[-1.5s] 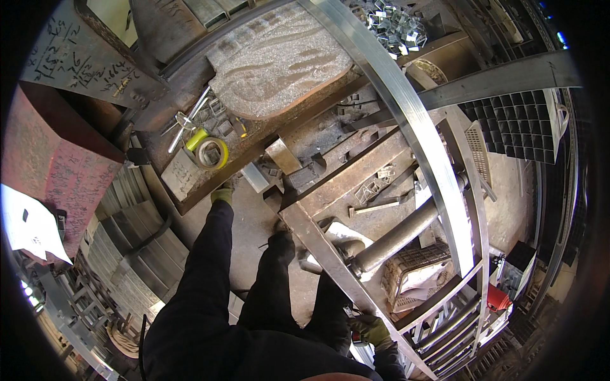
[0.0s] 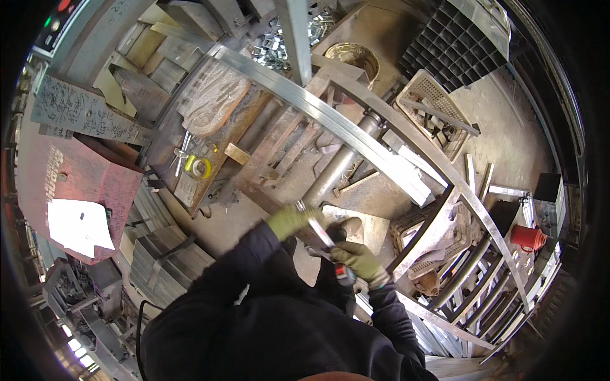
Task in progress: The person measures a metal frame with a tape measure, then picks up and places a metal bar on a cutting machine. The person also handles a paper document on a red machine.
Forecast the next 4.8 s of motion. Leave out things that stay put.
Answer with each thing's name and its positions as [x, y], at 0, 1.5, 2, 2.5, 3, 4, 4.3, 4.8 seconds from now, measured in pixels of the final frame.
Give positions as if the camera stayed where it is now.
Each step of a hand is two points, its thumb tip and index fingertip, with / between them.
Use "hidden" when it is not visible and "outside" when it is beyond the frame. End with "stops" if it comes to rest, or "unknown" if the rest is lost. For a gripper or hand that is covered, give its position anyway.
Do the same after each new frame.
red and silver tape measure: [344, 274] [441, 232] [441, 231] [438, 228] [448, 233] [454, 235] [453, 237] [447, 231]
left hand: [314, 214]/[316, 212] [289, 99]/[292, 112] [299, 151]/[296, 154] [296, 170]/[293, 165] [227, 214]/[221, 211] [219, 209]/[212, 204] [219, 213]/[211, 211] [224, 208]/[219, 210]
right hand: [338, 257]/[334, 253] [433, 217]/[431, 214] [433, 211]/[431, 210] [435, 213]/[434, 212] [445, 214]/[445, 213] [455, 224]/[455, 225] [454, 224]/[454, 224] [443, 216]/[443, 223]

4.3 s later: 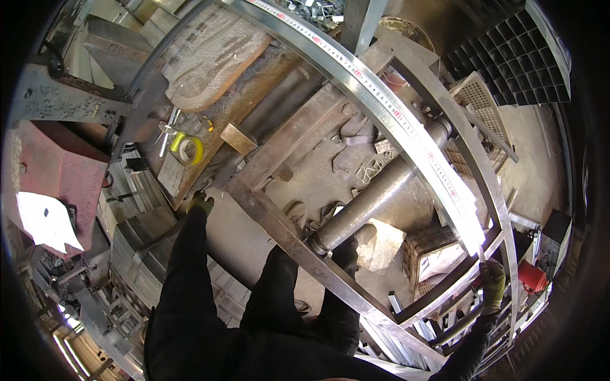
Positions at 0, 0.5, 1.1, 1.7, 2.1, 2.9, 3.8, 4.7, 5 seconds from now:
red and silver tape measure: [478, 281] [479, 280] [472, 278] [472, 276] [472, 276] [472, 276] [472, 277] [388, 343] [392, 367]
long galvanized metal bar: [386, 105] [386, 105] [386, 105] [380, 132] [380, 134] [383, 136] [386, 137] [391, 141] [390, 130]
left hand: [212, 200]/[203, 195] [216, 203]/[211, 202] [435, 228]/[470, 191] [430, 217]/[455, 186] [430, 218]/[453, 186] [428, 216]/[454, 185] [428, 217]/[453, 183] [428, 207]/[449, 171] [434, 192]/[442, 160]
right hand: [484, 267]/[483, 266] [481, 262]/[477, 268] [474, 255]/[473, 250] [475, 252]/[473, 247] [475, 254]/[473, 248] [475, 255]/[474, 248] [474, 257]/[472, 251] [385, 329]/[379, 323] [392, 355]/[385, 351]

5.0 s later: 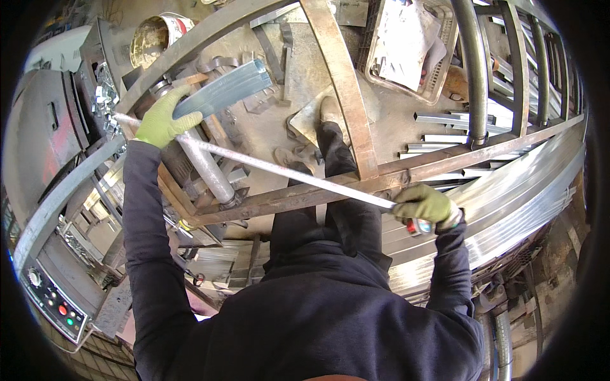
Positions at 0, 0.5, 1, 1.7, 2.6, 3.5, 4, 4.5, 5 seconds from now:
red and silver tape measure: [417, 225] [407, 189] [296, 71] [321, 95] [417, 269] [368, 89] [356, 71] [359, 57] [358, 61]
long galvanized metal bar: [179, 111] [174, 119] [167, 129] [168, 130] [168, 124] stops
left hand: [198, 116]/[188, 87] [173, 98]/[159, 80] [217, 121]/[196, 80] [219, 119]/[199, 80] [304, 142]/[306, 110] [147, 142]/[160, 139] [150, 142]/[165, 137] [167, 147]/[162, 142] [207, 126]/[178, 96]
right hand: [398, 213]/[393, 211] [405, 152]/[394, 152] [314, 30]/[306, 32] [327, 54]/[320, 59] [416, 235]/[412, 234] [356, 62]/[358, 64] [334, 50]/[336, 55] [313, 53]/[316, 51] [313, 56]/[315, 52]

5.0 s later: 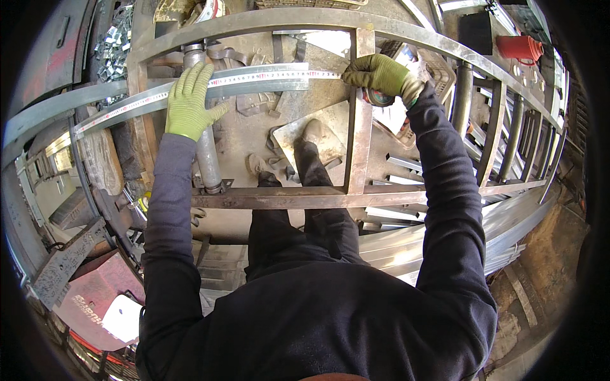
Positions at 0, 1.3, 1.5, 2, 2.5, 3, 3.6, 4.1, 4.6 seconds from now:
red and silver tape measure: [378, 96] [393, 118] [359, 170] [314, 222] stops
left hand: [222, 105]/[210, 65] [163, 163]/[144, 157] [186, 227]/[186, 225] [199, 204]/[199, 204] [191, 191]/[188, 185] [194, 191]/[192, 186] [195, 189]/[193, 185] [193, 192]/[191, 188] [195, 198]/[194, 196]
right hand: [347, 80]/[346, 77] [362, 105]/[364, 104] [330, 159]/[327, 155] [300, 215]/[301, 208] [303, 208]/[308, 204] stops

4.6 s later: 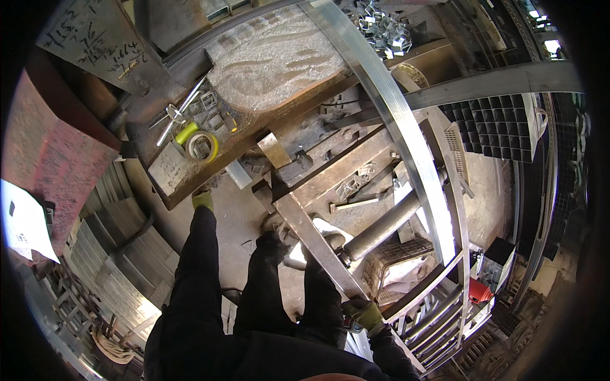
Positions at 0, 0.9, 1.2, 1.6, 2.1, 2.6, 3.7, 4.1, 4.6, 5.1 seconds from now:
red and silver tape measure: [354, 324] hidden hidden hidden [333, 275] hidden hidden hidden [282, 277] [136, 255]
right hand: [344, 308]/[344, 305] [335, 277]/[334, 273] [335, 276]/[337, 273] [336, 286]/[337, 280] [315, 262]/[312, 260] [308, 260]/[309, 254] [292, 271]/[289, 265] [273, 276]/[274, 268] [256, 267]/[256, 260] [105, 241]/[106, 225]

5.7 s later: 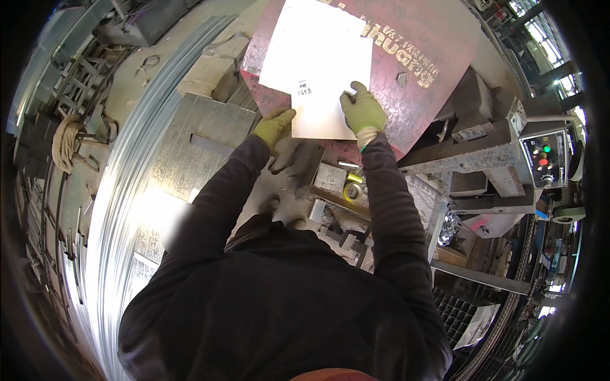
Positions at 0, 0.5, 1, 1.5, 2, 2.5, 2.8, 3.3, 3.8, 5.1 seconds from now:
red and silver tape measure: hidden hidden [347, 122] [348, 113] [348, 101] [347, 99] [341, 80] hidden hidden [338, 113]
white paper sheet with handwritten numbers: [326, 95] [332, 93] [337, 85] [339, 77] [336, 73] [332, 68] [329, 61] [328, 56] [327, 43] [319, 67]
small dark magnet: [347, 93] [347, 93] [347, 93] [347, 93] [347, 93] [335, 55] [327, 34] [328, 29] hidden [325, 31]
left hand: [291, 114]/[294, 112] [305, 110]/[303, 113] [300, 97]/[300, 90] [303, 84]/[306, 76] [314, 54]/[326, 39] [318, 53]/[332, 40] [325, 40]/[330, 30] [324, 34]/[337, 24] [317, 20]/[324, 5] [308, 44]/[314, 20]
right hand: [345, 96]/[355, 87] [344, 100]/[351, 95] [353, 98]/[355, 97] [357, 90]/[358, 86] [356, 76]/[359, 76] [352, 69]/[356, 69] [344, 54]/[350, 54] [344, 41]/[352, 42] [345, 45]/[352, 44] [344, 87]/[349, 81]

